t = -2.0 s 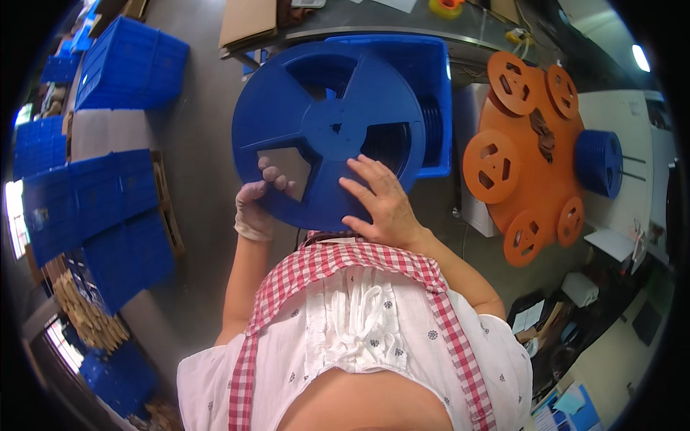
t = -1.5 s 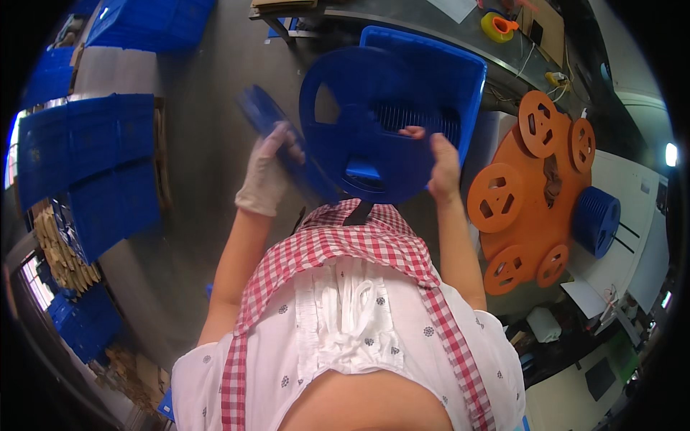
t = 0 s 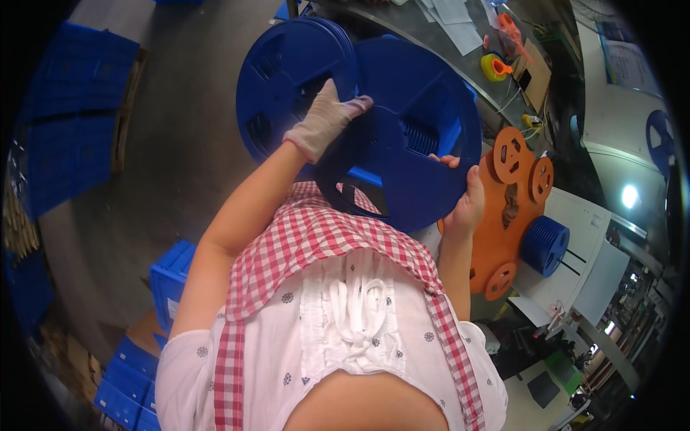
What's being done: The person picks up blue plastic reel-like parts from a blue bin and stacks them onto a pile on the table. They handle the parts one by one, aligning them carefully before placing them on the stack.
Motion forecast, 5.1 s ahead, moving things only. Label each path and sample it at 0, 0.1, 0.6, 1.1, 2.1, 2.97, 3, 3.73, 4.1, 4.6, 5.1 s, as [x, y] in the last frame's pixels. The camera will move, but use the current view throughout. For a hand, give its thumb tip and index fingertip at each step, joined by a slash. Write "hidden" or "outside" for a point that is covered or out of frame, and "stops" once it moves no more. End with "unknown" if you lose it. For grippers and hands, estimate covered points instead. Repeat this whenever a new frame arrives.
blue plastic reel: [392, 134] [388, 132] [412, 103] [390, 84] [380, 88] hidden hidden hidden hidden hidden hidden
blue plastic reel: [293, 88] [298, 87] [281, 122] [282, 128] [289, 125] [407, 111] [408, 111] [391, 84] hidden hidden hidden
blue plastic reel: hidden hidden hidden hidden hidden [296, 111] [293, 111] [282, 132] [288, 129] [338, 85] [392, 110]
blue plastic reel: hidden hidden hidden hidden hidden hidden hidden hidden [277, 139] [307, 109] [300, 50]
left hand: [376, 101]/[345, 78] [364, 104]/[345, 80] [256, 131]/[256, 127] [265, 142]/[259, 140] [268, 140]/[265, 137] [289, 111]/[289, 108] [287, 113]/[287, 110] [262, 139]/[258, 136] [250, 143]/[250, 144] [287, 109]/[283, 112] [341, 105]/[322, 91]
right hand: [479, 169]/[451, 165] [477, 168]/[449, 165] [423, 110]/[420, 109] [393, 93]/[392, 93] [381, 98]/[383, 97] [463, 134]/[452, 134] [465, 137]/[455, 136] [394, 93]/[397, 90] [388, 99]/[387, 90] [356, 137]/[356, 120] [464, 127]/[454, 138]

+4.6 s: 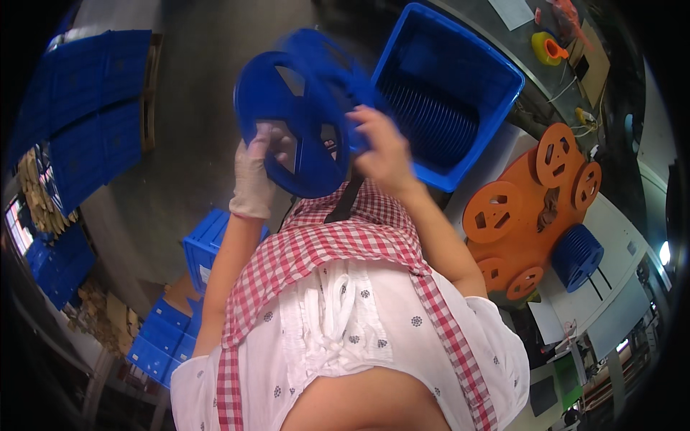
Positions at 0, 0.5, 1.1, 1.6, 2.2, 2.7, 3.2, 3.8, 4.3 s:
blue plastic reel: [332, 86] [404, 113] [403, 127] [451, 89] [409, 70] hidden hidden hidden hidden
blue plastic reel: [294, 122] [268, 58] [305, 73] [300, 116] [268, 128] [330, 88] [378, 118] [377, 125] [399, 120]
left hand: [267, 128]/[268, 126] [328, 120]/[303, 105] [394, 94]/[361, 75] [252, 108]/[271, 116] [223, 142]/[249, 140] [245, 109]/[279, 101] [344, 123]/[330, 85] [358, 81]/[356, 47] [402, 137]/[406, 86]
right hand: [354, 152]/[355, 130] [498, 140]/[481, 155] [490, 163]/[467, 179] [463, 91]/[460, 92] [415, 80]/[428, 73] [319, 171]/[309, 144] [471, 140]/[450, 149] [469, 156]/[446, 167] [489, 141]/[474, 152]

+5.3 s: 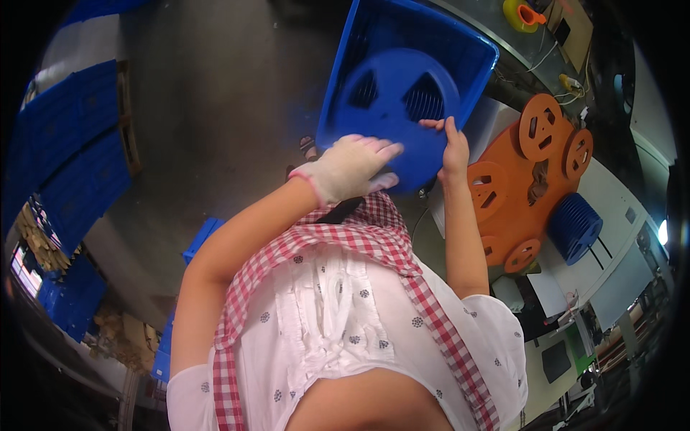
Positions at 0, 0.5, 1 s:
blue plastic reel: [395, 116] [402, 53] hidden
left hand: [390, 178]/[397, 147] [262, 202]/[259, 193] [257, 199]/[257, 192]
right hand: [453, 114]/[439, 127] [408, 57]/[407, 60] [385, 114]/[384, 109]

